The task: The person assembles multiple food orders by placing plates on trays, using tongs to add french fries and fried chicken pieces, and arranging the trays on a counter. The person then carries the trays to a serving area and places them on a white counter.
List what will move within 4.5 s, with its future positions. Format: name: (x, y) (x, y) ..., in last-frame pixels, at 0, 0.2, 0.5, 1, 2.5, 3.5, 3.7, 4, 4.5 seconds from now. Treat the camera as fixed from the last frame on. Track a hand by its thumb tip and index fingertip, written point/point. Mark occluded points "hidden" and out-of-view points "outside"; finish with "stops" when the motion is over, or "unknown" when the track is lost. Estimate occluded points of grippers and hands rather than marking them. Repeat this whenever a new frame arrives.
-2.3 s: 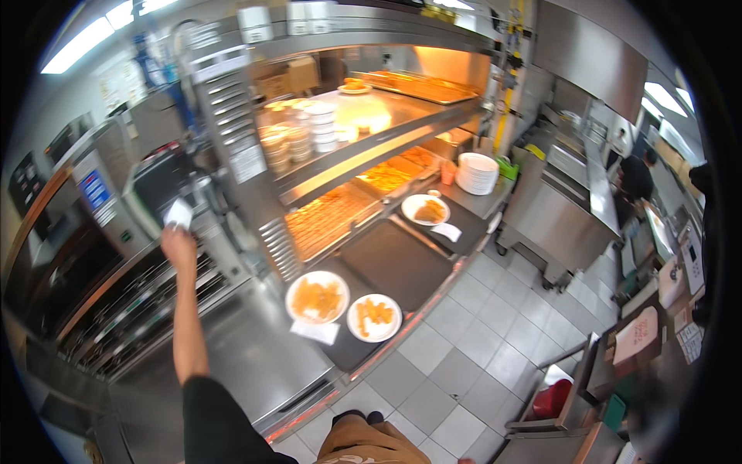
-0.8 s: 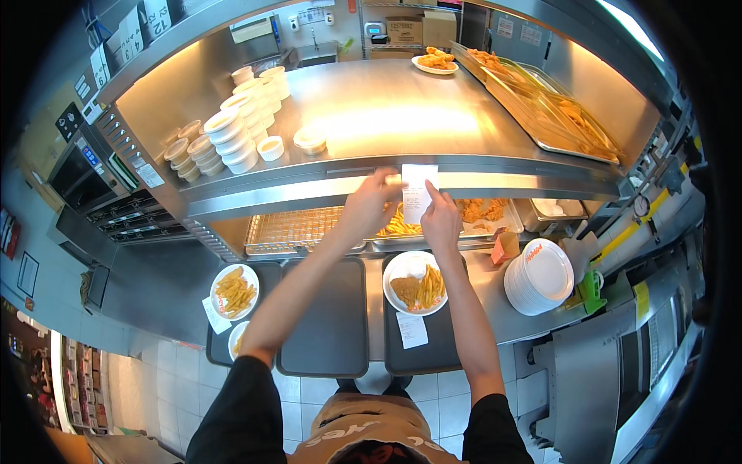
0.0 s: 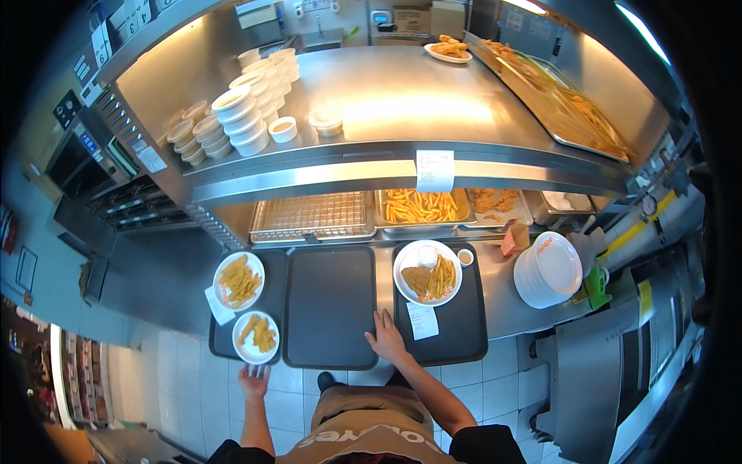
dark gray serving tray: (246, 307) (253, 305) (254, 294) (253, 308) (217, 299) (236, 309) (216, 309) (192, 303) (189, 301)
dark gray serving tray: (330, 306) (332, 306) (334, 306) (329, 308) (257, 309) (266, 299) (257, 302) stops
dark gray serving tray: (441, 304) (441, 304) (441, 304) (420, 306) (310, 297) (315, 310) (320, 311) (324, 309) (332, 306)
small white sauce cup: (465, 256) (465, 256) (465, 256) (450, 260) hidden (323, 268) (337, 262) (345, 263) (358, 262)
left hand: (243, 366)/(248, 361) (235, 353)/(242, 346) (246, 350)/(250, 347) (246, 356)/(249, 354) (209, 354)/(213, 352) (205, 343)/(204, 342) (181, 338)/(179, 337) (151, 322)/(150, 319) (63, 309)/(64, 295)
right hand: (366, 333)/(376, 311) (368, 325)/(381, 307) (376, 322)/(388, 306) (379, 326)/(379, 309) (287, 338)/(281, 330) (265, 337)/(281, 341) (249, 332)/(266, 336) (241, 332)/(253, 335) (492, 307)/(497, 308)

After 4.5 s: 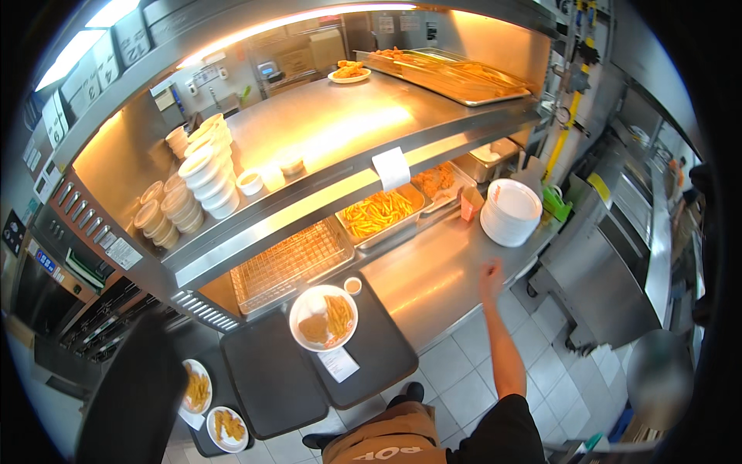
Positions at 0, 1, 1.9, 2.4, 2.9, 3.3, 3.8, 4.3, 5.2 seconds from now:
dark gray serving tray: (133, 394) (426, 298) (427, 286) stops
white Popeyes plate: (515, 202) (511, 226) (416, 282) (416, 282) (416, 282) (416, 282) (416, 282) (411, 291) (482, 236)
white paper-wrapped rice ball: hidden hidden hidden hidden hidden (440, 258) (414, 262) (414, 262) (499, 241)
metal tongs with black handles: hidden hidden (526, 194) (521, 199) (525, 201) (563, 207) (438, 290) (396, 277) (431, 166)
left hand: (88, 451)/(81, 435) (427, 354)/(432, 356) (481, 168)/(475, 167) (470, 192)/(462, 190) (475, 187)/(464, 182) (445, 270)/(423, 262) (461, 303)/(447, 302) (396, 292)/(380, 275) (455, 202)/(422, 169)
right hand: (483, 262)/(488, 261) (525, 252)/(533, 244) (525, 278)/(517, 278) (533, 217)/(531, 213) (537, 220)/(536, 215) (581, 231)/(579, 225) (471, 310)/(468, 309) (442, 292)/(440, 282) (516, 238)/(509, 229)

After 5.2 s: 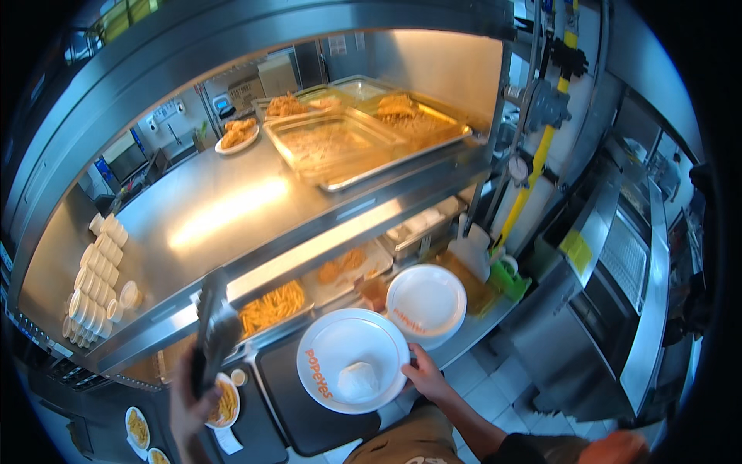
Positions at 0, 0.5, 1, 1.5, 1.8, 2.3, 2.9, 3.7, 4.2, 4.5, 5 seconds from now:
white Popeyes plate: (354, 360) (465, 282) (469, 264) (467, 260) (469, 251) (464, 253) (470, 242) (473, 245) (463, 254) (440, 279) (358, 362)
white paper-wrapped rice ball: (358, 380) (482, 296) (487, 275) (483, 267) (482, 256) (477, 260) (482, 246) (487, 253) (478, 259) (460, 283) (370, 375)
metal tongs with black handles: (212, 334) (372, 108) (374, 95) (379, 106) (369, 94) (370, 110) (423, 183) (366, 105) (366, 129) (418, 262) (328, 358)
pair of fried chicken tenders: (395, 107) (395, 107) (395, 107) (403, 104) (402, 112) (407, 108) (470, 171) (465, 238) (453, 244) (431, 270) (349, 348)
fried chicken tender: hidden hidden hidden hidden (443, 93) (443, 93) (443, 93) (406, 102) (440, 111) (445, 229) (364, 323)
left hand: (224, 387)/(199, 341) (355, 111)/(360, 98) (366, 97)/(365, 87) (369, 107)/(364, 101) (364, 100)/(357, 93) (359, 108)/(364, 96) (408, 178)/(412, 165) (362, 108)/(356, 98) (367, 138)/(366, 121) (406, 290)/(394, 267) (310, 393)/(298, 369)
right hand: (402, 365)/(400, 347) (503, 294)/(502, 272) (505, 280)/(502, 261) (503, 277)/(502, 257) (506, 269)/(502, 251) (501, 270)/(497, 253) (506, 257)/(500, 242) (509, 264)/(504, 248) (498, 267)/(489, 250) (475, 275)/(462, 262) (400, 351)/(388, 335)

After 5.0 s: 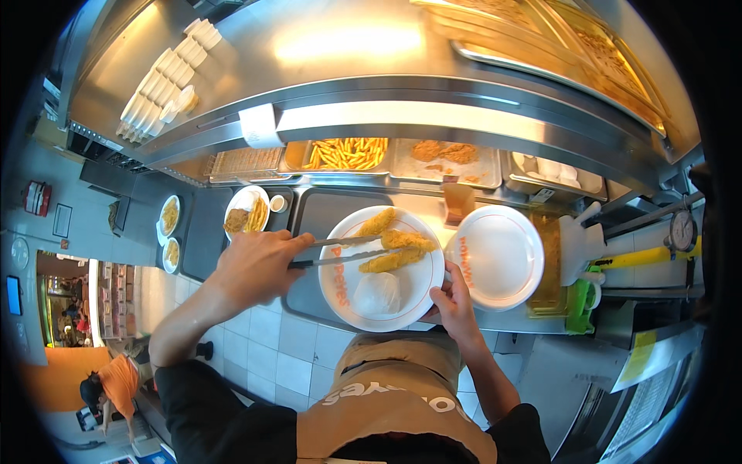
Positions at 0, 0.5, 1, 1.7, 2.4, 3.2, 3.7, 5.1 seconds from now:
white Popeyes plate: (381, 268) (315, 265) (313, 266) (334, 250) (332, 249) (332, 249) (332, 249) (341, 245)
white paper-wrapped rice ball: (378, 295) (305, 288) (308, 284) (340, 261) (343, 259) (343, 259) (343, 259) (357, 250)
metal tongs with black handles: (342, 251) (282, 228) (257, 240) (269, 217) (315, 146) (332, 148) (333, 154) (303, 207)
pair of fried chicken tenders: (385, 246) (310, 251) (297, 256) (317, 246) (316, 244) (316, 244) (316, 244) (323, 250)
fried chicken tender: (408, 240) (308, 233) (290, 244) (320, 237) (319, 236) (319, 236) (319, 236) (324, 243)
bunch of french fries: hidden hidden hidden hidden (348, 154) (348, 154) (348, 156) (333, 202)
left hand: (301, 273)/(307, 240) (251, 242)/(263, 219) (229, 254)/(238, 231) (257, 239)/(255, 214) (329, 138)/(328, 133) (320, 159)/(324, 145) (320, 167)/(333, 142) (278, 218)/(293, 199)
right hand: (432, 289)/(436, 261) (361, 290)/(372, 266) (355, 281)/(361, 260) (371, 245)/(371, 236) (407, 265)/(409, 261) (412, 263)/(412, 260) (413, 264)/(412, 261) (379, 252)/(384, 236)

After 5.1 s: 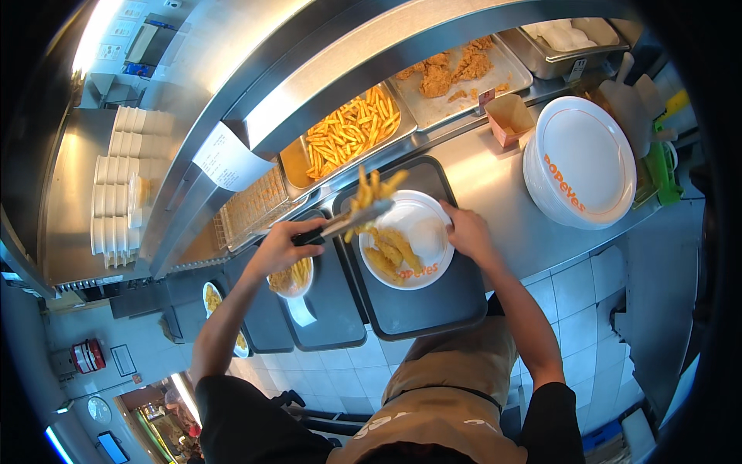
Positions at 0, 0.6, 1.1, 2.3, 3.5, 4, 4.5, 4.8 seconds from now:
metal tongs with black handles: (342, 223) (352, 214) (316, 166) hidden (366, 231) (363, 232) (381, 237) (325, 205)
bunch of french fries: (373, 197) (407, 212) (402, 214) (402, 214) (402, 214) (400, 215) (403, 208) (406, 203)
small bunch of french fries: hidden hidden (340, 150) (333, 161) (402, 208) (403, 207) (404, 201) (404, 196)
left hand: (321, 253)/(326, 221) (331, 235)/(339, 205) (297, 199)/(290, 173) (284, 175)/(276, 163) (341, 258)/(342, 233) (349, 250)/(353, 223) (366, 257)/(373, 236) (322, 233)/(315, 209)
right hand: (451, 223)/(446, 203) (512, 233)/(509, 227) stops

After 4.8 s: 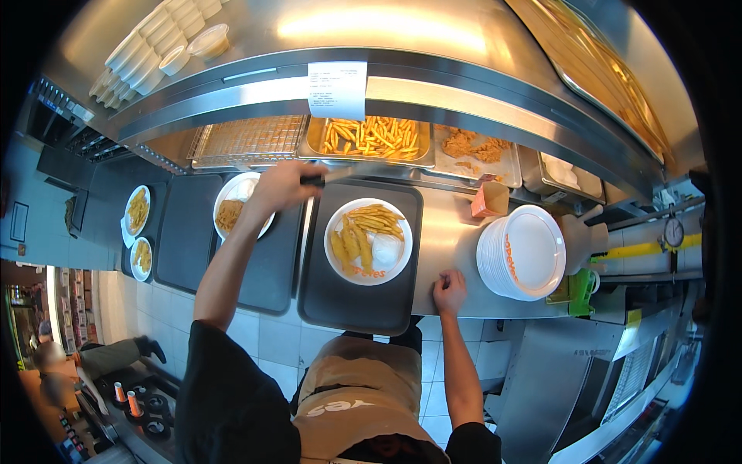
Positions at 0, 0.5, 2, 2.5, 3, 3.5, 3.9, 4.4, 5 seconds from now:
white paper order receipt: (337, 90) (337, 90) (337, 90) (345, 93) (310, 270) (343, 280) stops
metal tongs with black handles: (336, 175) (379, 201) hidden hidden hidden hidden hidden hidden hidden
white plate of spaghetti with cheese: hidden hidden outside outside outside outside (388, 24) (190, 260) (198, 272)
left hand: (320, 195)/(324, 174) (386, 234)/(370, 217) (346, 252)/(351, 250) (344, 123)/(330, 122) (310, 288)/(313, 280) (352, 295)/(344, 285) (270, 305)/(268, 298) (178, 281)/(183, 283) (163, 290)/(170, 286)
right hand: (444, 280)/(444, 276) (421, 320)/(435, 298) (376, 137)/(397, 135) (406, 73)/(413, 66) outside outside (448, 23)/(437, 23) (236, 250)/(240, 226) (217, 287)/(226, 274)

